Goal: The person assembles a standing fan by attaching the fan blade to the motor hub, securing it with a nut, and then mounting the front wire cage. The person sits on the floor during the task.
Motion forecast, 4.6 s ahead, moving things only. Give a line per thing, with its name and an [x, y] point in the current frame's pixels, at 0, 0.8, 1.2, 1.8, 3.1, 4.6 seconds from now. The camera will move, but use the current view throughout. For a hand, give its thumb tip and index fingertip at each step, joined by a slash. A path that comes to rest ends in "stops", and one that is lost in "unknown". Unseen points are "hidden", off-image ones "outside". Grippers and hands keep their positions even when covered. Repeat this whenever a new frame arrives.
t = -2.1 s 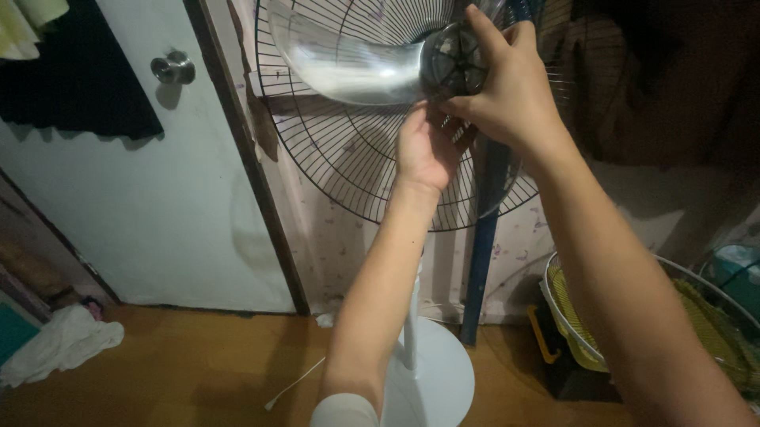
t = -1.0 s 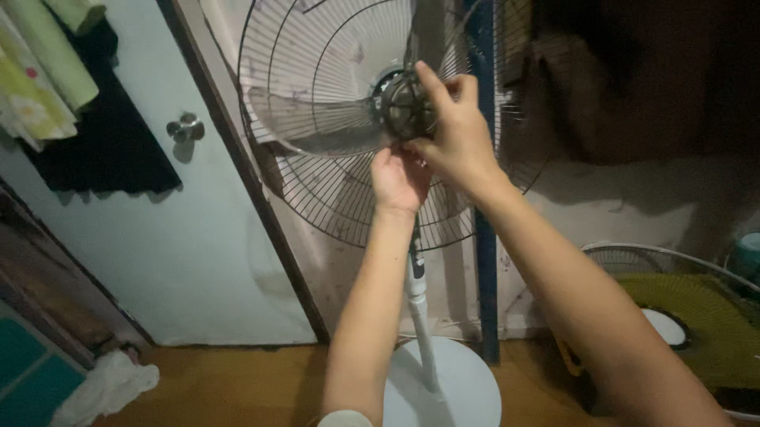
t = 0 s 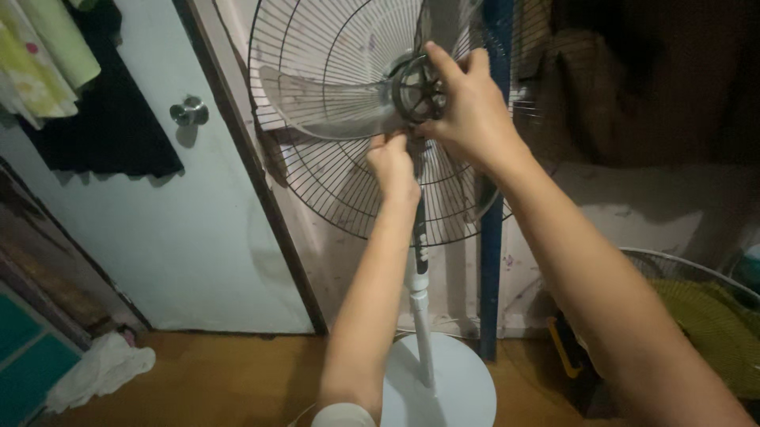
left hand: [399, 126]/[405, 117] [402, 121]/[407, 118] [412, 123]/[418, 116] [410, 119]/[425, 115] [411, 111]/[407, 109] [613, 339]/[605, 308]
right hand: [421, 136]/[432, 42] [416, 133]/[427, 44] [417, 123]/[426, 48] [414, 130]/[427, 51] [506, 101]/[513, 64] [635, 347]/[630, 327]

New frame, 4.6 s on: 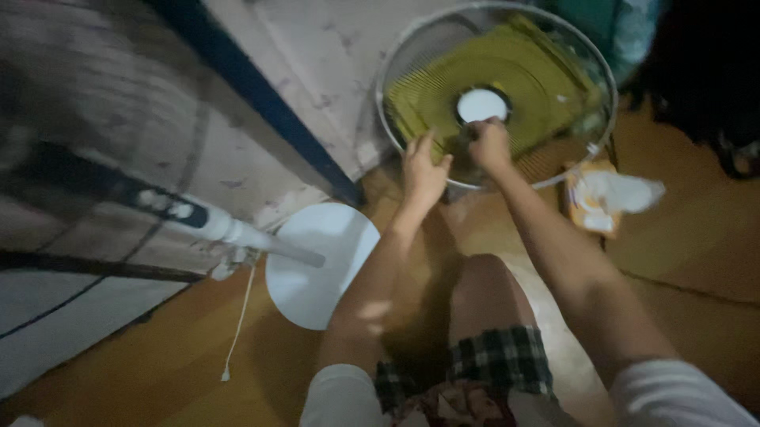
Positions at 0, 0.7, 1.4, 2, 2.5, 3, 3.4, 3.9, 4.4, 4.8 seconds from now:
dark gray blade nut: [473, 130] hidden outside outside hidden outside outside outside hidden outside
left hand: [450, 159]/[433, 128] outside outside outside outside outside outside outside outside outside

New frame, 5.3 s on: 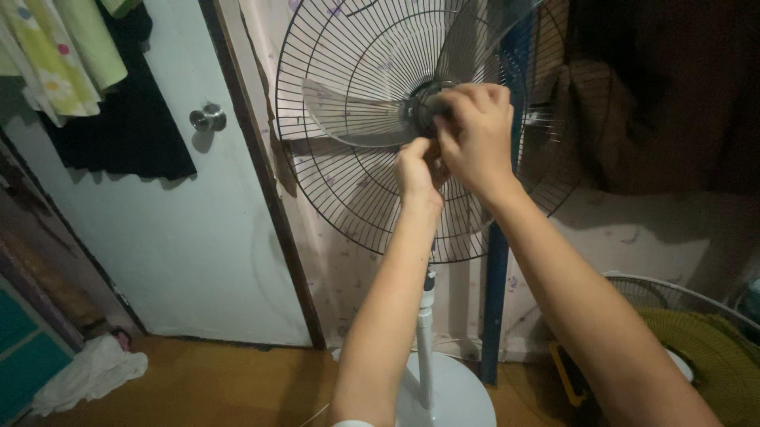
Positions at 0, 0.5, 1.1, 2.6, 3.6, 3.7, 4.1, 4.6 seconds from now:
left hand: [426, 133]/[437, 131] [425, 141]/[435, 138] [415, 137]/[434, 135] [415, 127]/[433, 126] [411, 128]/[428, 130] [410, 128]/[426, 132] [409, 129]/[419, 130] [408, 132]/[416, 134]
right hand: [442, 127]/[441, 99] [459, 131]/[445, 80] [484, 111]/[481, 54] [438, 121]/[435, 101] [432, 125]/[446, 105] [432, 125]/[446, 106] [445, 136]/[455, 99] [505, 108]/[519, 90]

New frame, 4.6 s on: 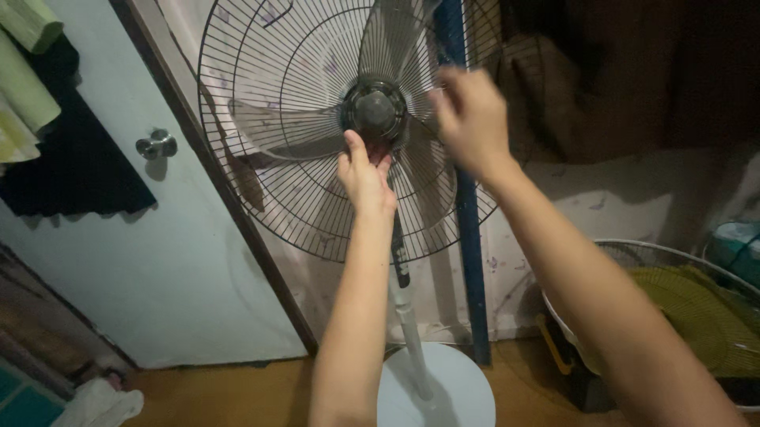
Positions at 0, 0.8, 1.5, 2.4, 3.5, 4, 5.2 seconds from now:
translucent fan blade: [374, 109] [376, 110] [379, 108] [374, 110] [375, 108] [380, 108] [379, 127]
left hand: [347, 132]/[359, 132] [350, 132]/[360, 130] [351, 133]/[362, 134] [348, 136]/[361, 137] [355, 128]/[368, 137] [356, 127]/[366, 131] [440, 210]/[429, 196]
right hand: [434, 96]/[445, 76] outside unknown

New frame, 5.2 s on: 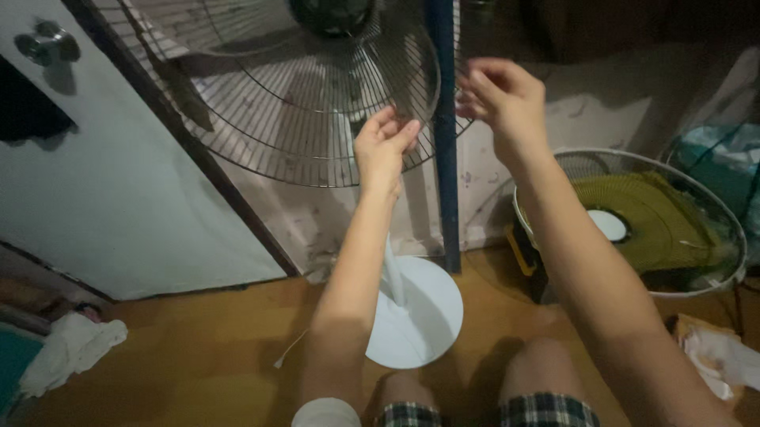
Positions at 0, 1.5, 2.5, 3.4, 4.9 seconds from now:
front wire cage with white rim: [612, 225] [612, 225] [600, 228] [662, 247] [710, 156]
left hand: [412, 124]/[400, 109] [485, 207]/[476, 207] [552, 260]/[521, 255] [506, 255]/[508, 227] [483, 177]/[467, 151]
right hand: [473, 71]/[469, 65] [557, 153]/[580, 133] [648, 303]/[669, 299] outside unknown

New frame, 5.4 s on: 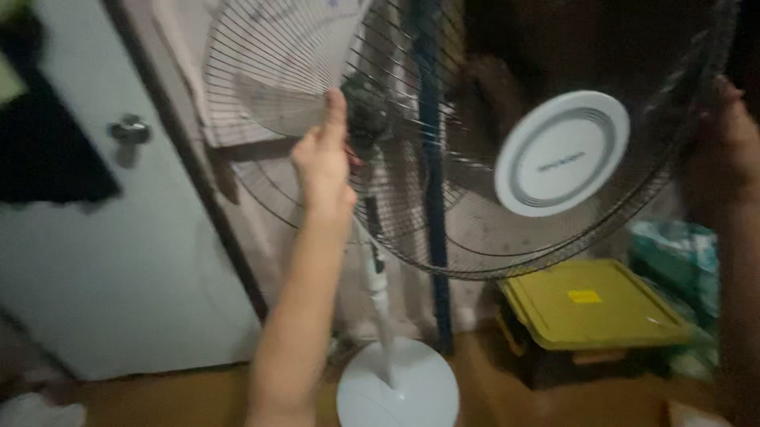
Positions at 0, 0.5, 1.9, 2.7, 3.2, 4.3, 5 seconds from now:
front wire cage with white rim: [556, 142] [374, 94] [365, 93] [370, 87] [369, 89] [369, 89] [368, 97]
left hand: [336, 99]/[344, 137] [149, 78]/[164, 73] [169, 44]/[168, 48] [167, 26]/[162, 28] [169, 33]/[163, 38] [175, 35]/[168, 47] [181, 47]/[178, 46]
right hand: [748, 65]/[728, 58] [502, 41]/[493, 50] [489, 69]/[479, 74] [504, 57]/[495, 65] [504, 58]/[497, 67] [500, 67]/[492, 75] [501, 78]/[492, 88]

